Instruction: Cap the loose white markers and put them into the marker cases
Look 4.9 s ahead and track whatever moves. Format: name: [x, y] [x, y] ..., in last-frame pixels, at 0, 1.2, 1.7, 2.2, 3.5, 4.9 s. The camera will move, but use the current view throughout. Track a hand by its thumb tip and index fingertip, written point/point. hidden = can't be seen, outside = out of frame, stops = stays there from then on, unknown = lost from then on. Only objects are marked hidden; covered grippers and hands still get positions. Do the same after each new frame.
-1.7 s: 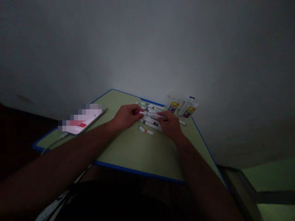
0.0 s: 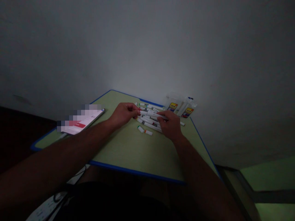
white marker with pink ends: [154, 115] [163, 110] [162, 112] [160, 112] [154, 113] [172, 107]
white cap with pink end: [143, 112] hidden [151, 116] [145, 113] [142, 113] [160, 108]
right hand: [159, 117]/[157, 115] [161, 114]/[162, 112] [161, 113]/[164, 111] [162, 114]/[166, 111] [162, 116]/[164, 110] [184, 104]/[186, 105]

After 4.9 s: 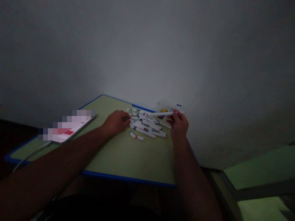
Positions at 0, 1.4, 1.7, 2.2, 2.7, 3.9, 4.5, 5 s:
white marker with pink ends: [162, 114] [183, 111] [181, 112] [180, 113] stops
right hand: [173, 111]/[174, 111] [188, 106]/[190, 105] [185, 107]/[186, 107] [183, 108]/[183, 108] [183, 108]/[183, 107] [166, 115]/[164, 117] [157, 121]/[156, 123] [150, 130]/[149, 129]

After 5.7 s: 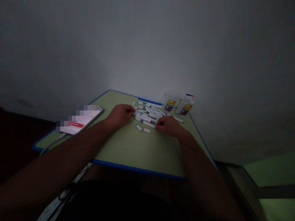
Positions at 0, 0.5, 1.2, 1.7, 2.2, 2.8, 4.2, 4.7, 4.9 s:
white marker with yellow ends: [152, 126] [152, 127] [152, 128] [152, 128] [153, 127] [156, 114] [162, 112] stops
white cap with yellow end: hidden [138, 119] [138, 119] [135, 121] [134, 120] [133, 110] [132, 107] stops
left hand: [132, 113]/[135, 112] [134, 115]/[137, 114] [132, 119]/[139, 116] [132, 120]/[137, 117] [132, 120]/[135, 118] [132, 112]/[133, 110] [134, 109]/[133, 107] stops
right hand: [157, 127]/[157, 127] [158, 129]/[157, 129] [156, 130]/[156, 129] [157, 130]/[156, 128] [157, 131]/[157, 130] [158, 119]/[159, 120] [162, 111]/[162, 107] [161, 112]/[160, 108] [159, 113]/[159, 110]

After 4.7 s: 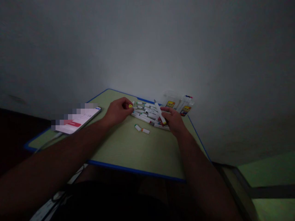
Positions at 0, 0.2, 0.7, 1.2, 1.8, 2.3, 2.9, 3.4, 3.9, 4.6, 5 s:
white marker with yellow ends: [160, 113] [159, 113] [158, 114] [157, 114] [152, 118] [150, 117] [149, 118] [150, 118] [150, 119] [152, 116] [153, 115]
white cap with yellow end: [131, 106] [131, 106] [130, 106] [130, 106] [130, 105] [133, 108] [136, 112] [137, 112] [138, 113] [137, 115] [135, 112]
left hand: [132, 109]/[132, 106] [133, 108]/[132, 106] [133, 107]/[132, 106] [133, 107]/[132, 106] [133, 105]/[131, 105] [136, 109]/[135, 109] [138, 114]/[137, 111] [138, 116]/[138, 111] [141, 118]/[141, 112] [140, 119]/[140, 116] [140, 116]/[138, 112]
right hand: [160, 113]/[160, 109] [159, 114]/[158, 111] [158, 115]/[157, 112] [157, 116]/[157, 114] [155, 121]/[154, 121] [154, 122]/[154, 121] [153, 122]/[154, 120] [153, 122]/[156, 119] [153, 122]/[154, 120] [151, 117]/[154, 114] [154, 117]/[156, 114]

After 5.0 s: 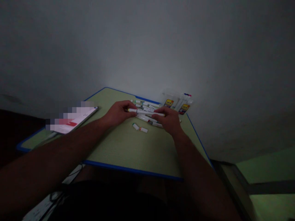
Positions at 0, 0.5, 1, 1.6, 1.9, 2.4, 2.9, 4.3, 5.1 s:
right hand: [152, 115]/[154, 113] [150, 120]/[150, 117] [150, 119]/[151, 116] [149, 116]/[151, 113] [149, 116]/[151, 112] [151, 115]/[152, 112] [152, 114]/[153, 112] [148, 118]/[151, 114] [150, 120]/[150, 116]

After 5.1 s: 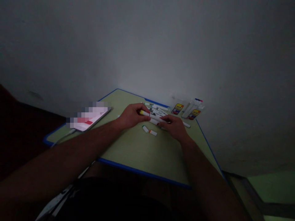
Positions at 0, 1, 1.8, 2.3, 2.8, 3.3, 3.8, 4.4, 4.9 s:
white marker with yellow ends: [157, 118] [159, 117] [159, 117] [159, 117] [159, 119] [159, 117] [158, 116] [174, 113] [165, 115]
white cap with yellow end: [144, 113] [147, 113] [143, 115] [147, 116] [149, 116] [144, 114] [146, 109] [165, 116] [150, 115]
left hand: [150, 119]/[148, 114] [146, 115]/[146, 114] [149, 118]/[152, 115] [149, 118]/[151, 114] [148, 118]/[149, 116] [148, 117]/[148, 115] [149, 112]/[147, 108] [150, 116]/[149, 112] [148, 118]/[150, 115]
right hand: [159, 123]/[159, 119] [161, 120]/[163, 116] [160, 120]/[162, 116] [160, 121]/[161, 117] [159, 121]/[161, 118] [161, 119]/[163, 116] [158, 121]/[159, 118] [162, 117]/[165, 116] [161, 117]/[162, 114]

